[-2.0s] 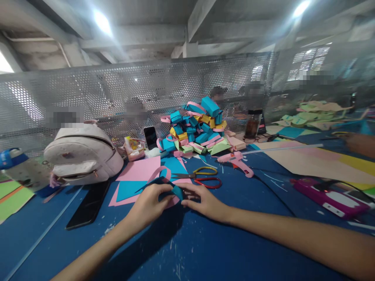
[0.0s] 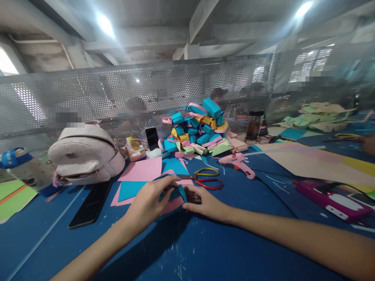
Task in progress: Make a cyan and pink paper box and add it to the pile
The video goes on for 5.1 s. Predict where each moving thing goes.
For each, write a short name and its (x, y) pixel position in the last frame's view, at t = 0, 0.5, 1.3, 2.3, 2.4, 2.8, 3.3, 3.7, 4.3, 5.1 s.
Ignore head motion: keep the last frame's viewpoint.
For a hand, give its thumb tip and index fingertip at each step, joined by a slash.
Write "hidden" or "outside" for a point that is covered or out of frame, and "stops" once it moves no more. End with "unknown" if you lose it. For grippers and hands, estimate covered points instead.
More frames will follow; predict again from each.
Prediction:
cyan and pink paper box: (173, 195) (171, 198) (186, 193) (179, 98) (180, 99) (181, 99) (180, 105) (179, 109) (177, 110) (174, 114)
left hand: (172, 188)/(182, 181) (170, 186)/(175, 167) (181, 206)/(188, 183) (177, 217)/(196, 195) (178, 217)/(196, 196) (178, 215)/(195, 195) (176, 216)/(194, 195) (177, 217)/(194, 196) (178, 218)/(194, 198) (178, 218)/(195, 201)
right hand: (182, 207)/(174, 193) (181, 202)/(174, 187) (185, 184)/(181, 180) (181, 99)/(186, 94) (183, 100)/(188, 96) (183, 100)/(191, 94) (182, 107)/(185, 94) (184, 105)/(183, 93) (179, 106)/(177, 97) (172, 116)/(171, 97)

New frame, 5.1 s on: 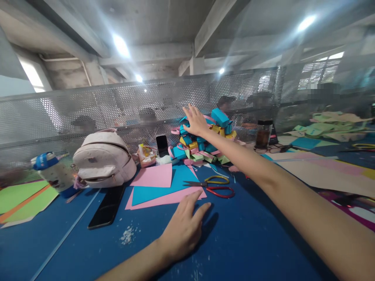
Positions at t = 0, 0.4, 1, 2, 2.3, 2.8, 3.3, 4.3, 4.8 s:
large cyan paper sheet: (166, 190) (166, 190) (166, 190) (166, 190) (166, 190) (177, 181) stops
scissors with red and yellow handles: (207, 185) (207, 185) (208, 182) (211, 180) (211, 180) (211, 180) (213, 179) (215, 178) (216, 178)
left hand: (194, 221)/(211, 205) (195, 217)/(208, 209) (169, 194)/(171, 185) (167, 190)/(171, 189) (168, 192)/(172, 188) (168, 191)/(172, 189) (169, 192)/(172, 190) (162, 189)/(170, 190) (159, 186)/(163, 189)
right hand: (185, 125)/(184, 108) (175, 172)/(169, 169) (209, 188)/(201, 185) (213, 183)/(204, 179) (213, 183)/(206, 179) (213, 183)/(205, 180) (214, 182)/(206, 178) (214, 181)/(209, 177) (214, 181)/(210, 177)

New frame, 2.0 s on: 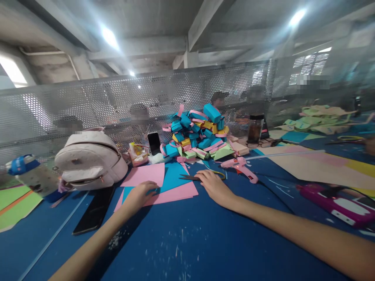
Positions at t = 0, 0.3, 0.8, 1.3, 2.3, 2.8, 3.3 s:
left hand: (156, 191)/(161, 189) (158, 193)/(162, 188) (158, 192)/(161, 190) (158, 192)/(162, 190) (152, 190)/(160, 190) (148, 187)/(153, 190) (149, 188)/(152, 191)

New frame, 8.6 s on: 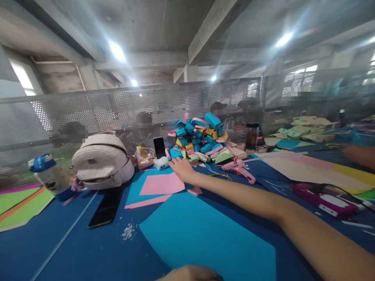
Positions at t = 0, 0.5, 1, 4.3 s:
large cyan paper sheet: hidden (203, 235) (215, 221) (198, 227)
right hand: (177, 171)/(169, 165) (200, 198)/(189, 191) (223, 216)/(198, 196) (222, 231)/(225, 232)

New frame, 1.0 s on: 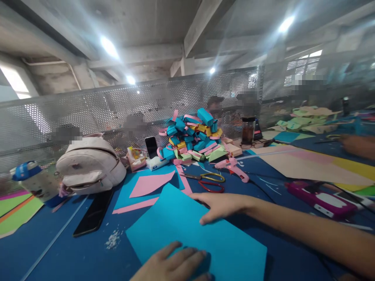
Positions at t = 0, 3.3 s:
large cyan paper sheet: (193, 234) (175, 241)
left hand: outside/(207, 271) (153, 259)/(167, 243)
right hand: (201, 229)/(180, 204) (202, 243)/(206, 245)

